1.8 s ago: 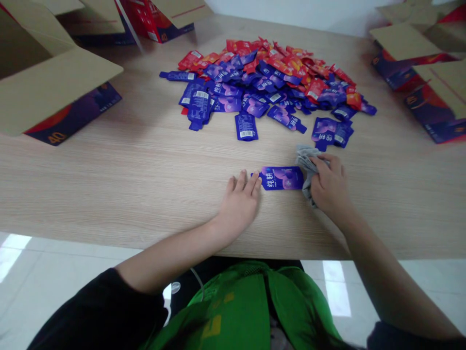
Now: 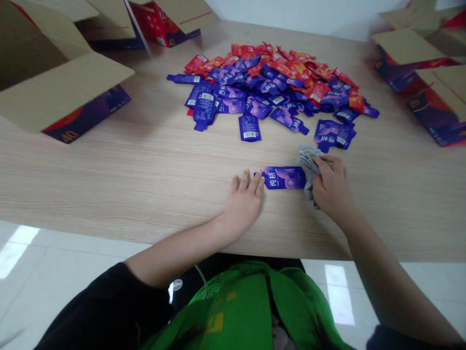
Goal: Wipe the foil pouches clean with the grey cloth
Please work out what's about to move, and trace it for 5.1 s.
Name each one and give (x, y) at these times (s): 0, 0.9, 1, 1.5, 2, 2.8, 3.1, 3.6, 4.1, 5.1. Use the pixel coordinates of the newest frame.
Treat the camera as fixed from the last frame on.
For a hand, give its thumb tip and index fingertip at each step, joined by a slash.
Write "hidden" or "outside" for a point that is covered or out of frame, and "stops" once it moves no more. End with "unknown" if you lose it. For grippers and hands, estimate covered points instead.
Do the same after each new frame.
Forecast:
grey cloth: (311, 170) (305, 172) (291, 169) (293, 169) (294, 166) (295, 127) (288, 127) (292, 129) (275, 157) (260, 168)
purple foil pouch, logo side up: (282, 178) (282, 178) (278, 176) (277, 176) (276, 158) (280, 119) (275, 120) (279, 125) stops
purple foil pouch, barcode side up: (250, 127) (250, 127) (250, 127) (250, 127) (250, 127) (247, 115) (250, 111) (263, 160) (268, 182) (276, 184)
left hand: (253, 194)/(262, 179) (253, 194)/(262, 178) (254, 193)/(261, 177) (252, 194)/(260, 178) (273, 181)/(276, 163) (246, 124)/(249, 111) (251, 118)/(250, 107) (265, 176)/(256, 156) (256, 203)/(254, 177) (255, 202)/(254, 178)
right hand: (316, 175)/(308, 158) (311, 179)/(304, 162) (300, 179)/(291, 158) (299, 180)/(289, 165) (300, 175)/(289, 161) (300, 134)/(293, 122) (293, 133)/(285, 122) (294, 136)/(287, 126) (285, 165)/(268, 148) (263, 181)/(260, 164)

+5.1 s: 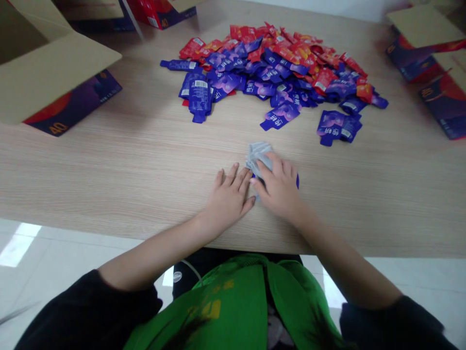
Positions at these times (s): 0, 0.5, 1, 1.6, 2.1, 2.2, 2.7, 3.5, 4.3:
grey cloth: (259, 162) (301, 166) (267, 158) (261, 151) (294, 164) (300, 164) (257, 158) (250, 161) (245, 162)
right hand: (263, 177)/(259, 158) (309, 176)/(298, 158) (269, 176)/(264, 157) (271, 170)/(262, 148) (295, 181)/(293, 161) (301, 180)/(300, 161) (261, 174)/(254, 157) (259, 176)/(247, 160) (259, 175)/(247, 160)

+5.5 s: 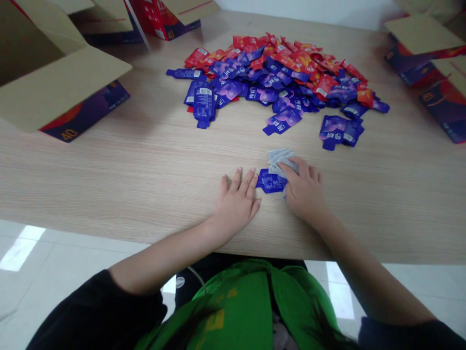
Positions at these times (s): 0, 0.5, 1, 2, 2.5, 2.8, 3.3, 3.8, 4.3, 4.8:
grey cloth: (281, 165) (278, 157) (301, 163) (297, 164) (279, 157) (262, 158) (294, 158) (278, 159) (262, 153) (296, 164)
right hand: (288, 182)/(279, 165) (284, 171)/(274, 149) (302, 177)/(299, 159) (304, 174)/(298, 156) (286, 169)/(273, 146) (267, 175)/(261, 158) (299, 169)/(289, 149) (281, 177)/(278, 158) (272, 170)/(263, 148) (301, 179)/(295, 160)

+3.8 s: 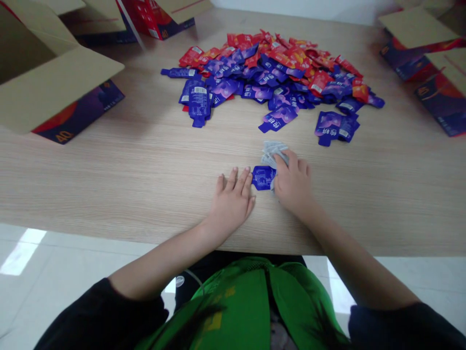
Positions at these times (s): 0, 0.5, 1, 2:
grey cloth: (275, 157) (258, 150) (293, 161) (294, 162)
right hand: (277, 174)/(274, 155) (268, 167)/(259, 146) (297, 176)/(292, 157) (301, 174)/(295, 156)

